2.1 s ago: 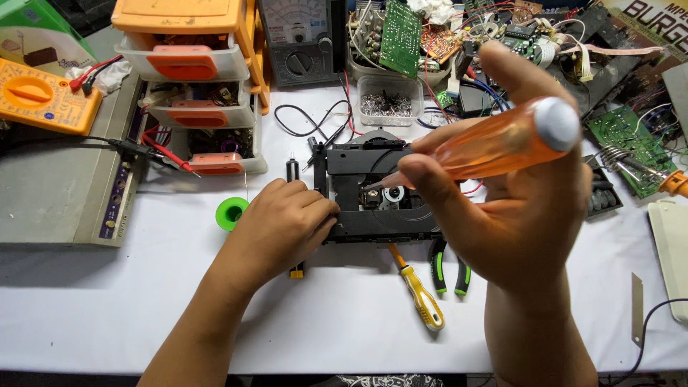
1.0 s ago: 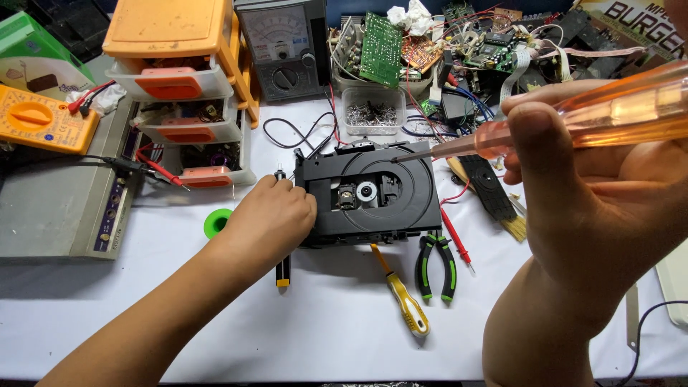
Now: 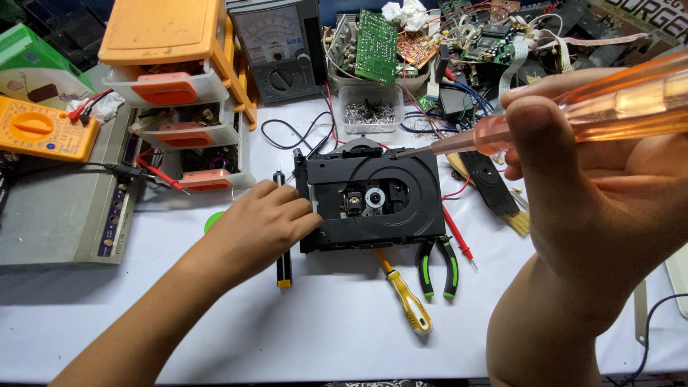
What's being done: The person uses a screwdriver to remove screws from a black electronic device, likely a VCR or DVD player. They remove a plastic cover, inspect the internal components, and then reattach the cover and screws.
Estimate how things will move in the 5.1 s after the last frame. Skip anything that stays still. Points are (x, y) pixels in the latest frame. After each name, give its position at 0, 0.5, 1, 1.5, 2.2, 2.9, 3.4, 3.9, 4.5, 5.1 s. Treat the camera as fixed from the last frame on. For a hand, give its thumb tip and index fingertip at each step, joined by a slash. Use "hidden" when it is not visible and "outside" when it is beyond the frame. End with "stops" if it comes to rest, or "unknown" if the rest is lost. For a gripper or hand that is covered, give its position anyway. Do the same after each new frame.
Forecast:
orange-handled screwdriver: (575, 116) (556, 118) (571, 118) (572, 118) (579, 110) (483, 175) (469, 220) (476, 260) stops
black DVD drive mechanism: (371, 199) (371, 201) (371, 202) (371, 202) (371, 202) (371, 202) (371, 202) (372, 208) (377, 217) (376, 218)
left hand: (289, 221)/(297, 230) (316, 212)/(306, 223) (316, 220)/(310, 225) (349, 230)/(356, 229) (353, 102)/(366, 97) (273, 183)/(266, 149) (305, 198)/(287, 163) (303, 195)/(296, 165) (302, 193)/(302, 163) (305, 189)/(300, 156)
right hand: (522, 90)/(527, 97) (508, 102)/(510, 109) (517, 102)/(517, 116) (611, 79)/(586, 99) (633, 67)/(606, 88) (447, 158)/(469, 124) (455, 218)/(467, 180) (433, 190)/(440, 170) (442, 198)/(446, 184) (449, 197)/(450, 184)

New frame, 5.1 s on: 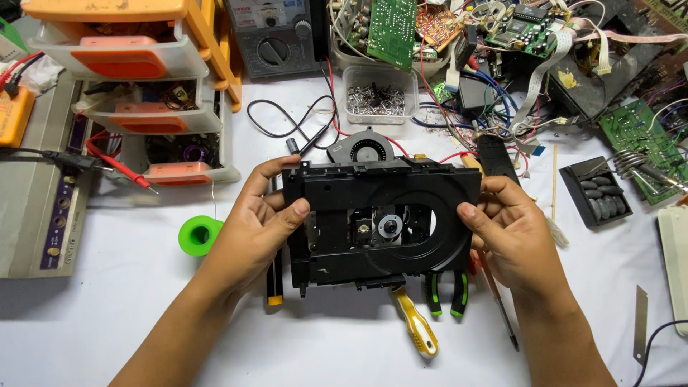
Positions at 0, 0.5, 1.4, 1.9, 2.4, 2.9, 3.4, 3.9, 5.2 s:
left hand: (308, 198)/(301, 155) (301, 197)/(298, 162) (314, 233)/(319, 194) (314, 233)/(317, 194) (319, 233)/(319, 189) (322, 236)/(320, 187) (326, 228)/(331, 194) (330, 232)/(333, 205) (324, 249)/(327, 211)
right hand: (466, 206)/(467, 191) (468, 199)/(468, 185) (462, 199)/(468, 186) (464, 198)/(466, 184) (472, 196)/(476, 179) (473, 195)/(475, 180) (470, 192)/(471, 183) stops

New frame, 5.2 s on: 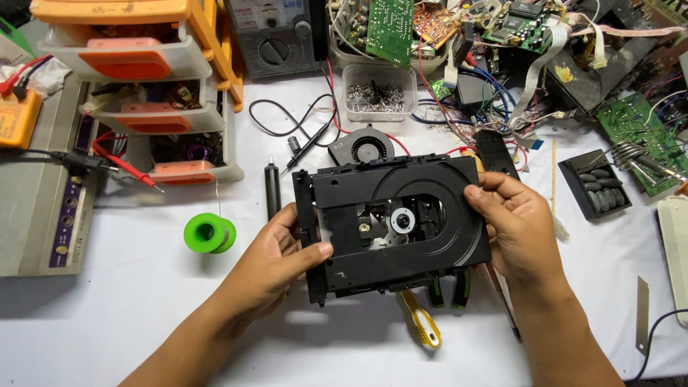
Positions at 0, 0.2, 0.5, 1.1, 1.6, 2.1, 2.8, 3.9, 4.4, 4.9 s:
black DVD drive mechanism: (391, 225) (394, 222) (395, 223) (388, 233) (388, 233) (405, 219) (410, 211) (403, 223) (401, 223) (385, 222)
left hand: (328, 244)/(330, 208) (329, 239)/(330, 205) (333, 240)/(333, 207) (335, 277)/(336, 221) (335, 280)/(334, 221) (330, 278)/(329, 210) (327, 270)/(322, 230) (330, 297)/(327, 246) (335, 296)/(325, 238) (317, 258)/(314, 207)
right hand: (471, 191)/(471, 180) (474, 190)/(475, 179) (476, 190)/(475, 179) (463, 188)/(461, 175) (466, 189)/(461, 175) (501, 189)/(506, 169) (504, 192)/(512, 175) (484, 186)/(485, 167) (481, 185)/(482, 172) (476, 186)/(471, 171)

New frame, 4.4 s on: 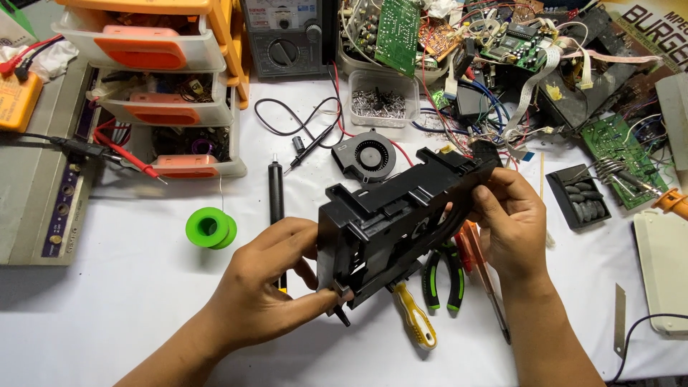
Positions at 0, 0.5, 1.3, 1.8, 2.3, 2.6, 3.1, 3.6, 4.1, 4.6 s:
black DVD drive mechanism: (405, 223) (388, 222) (391, 216) (391, 217) (396, 217) (400, 215) (401, 212) (397, 207) (389, 198) (384, 209)
left hand: (343, 290)/(337, 233) (325, 253)/(321, 205) (317, 234)/(322, 201) (320, 242)/(320, 198) (319, 230)/(321, 195) (313, 230)/(315, 197) (320, 222)/(322, 190) (313, 217)/(312, 183) (312, 229)/(300, 166) (340, 301)/(313, 171)
right hand: (478, 191)/(479, 178) (473, 192)/(468, 177) (481, 193)/(466, 178) (477, 195)/(467, 175) (495, 195)/(474, 178) (507, 199)/(479, 179) (513, 201)/(481, 177) (505, 203)/(479, 170) (477, 192)/(468, 167) (467, 192)/(459, 172)

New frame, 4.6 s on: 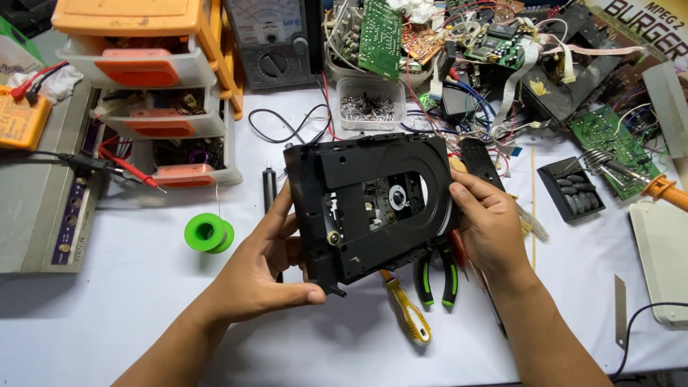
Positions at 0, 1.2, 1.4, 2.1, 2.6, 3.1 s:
black DVD drive mechanism: (371, 206) (403, 234) (398, 232) (403, 248) (392, 233) (393, 230)
left hand: (325, 294)/(299, 172) (321, 267)/(351, 260) (322, 261)/(350, 259) (332, 299)/(348, 299) (313, 268)/(326, 266) (311, 261)/(322, 257)
right hand: (455, 188)/(447, 169) (480, 188)/(485, 175) (468, 186)/(476, 174) (461, 189)/(467, 178) (459, 188)/(471, 175) (468, 189)/(479, 178)

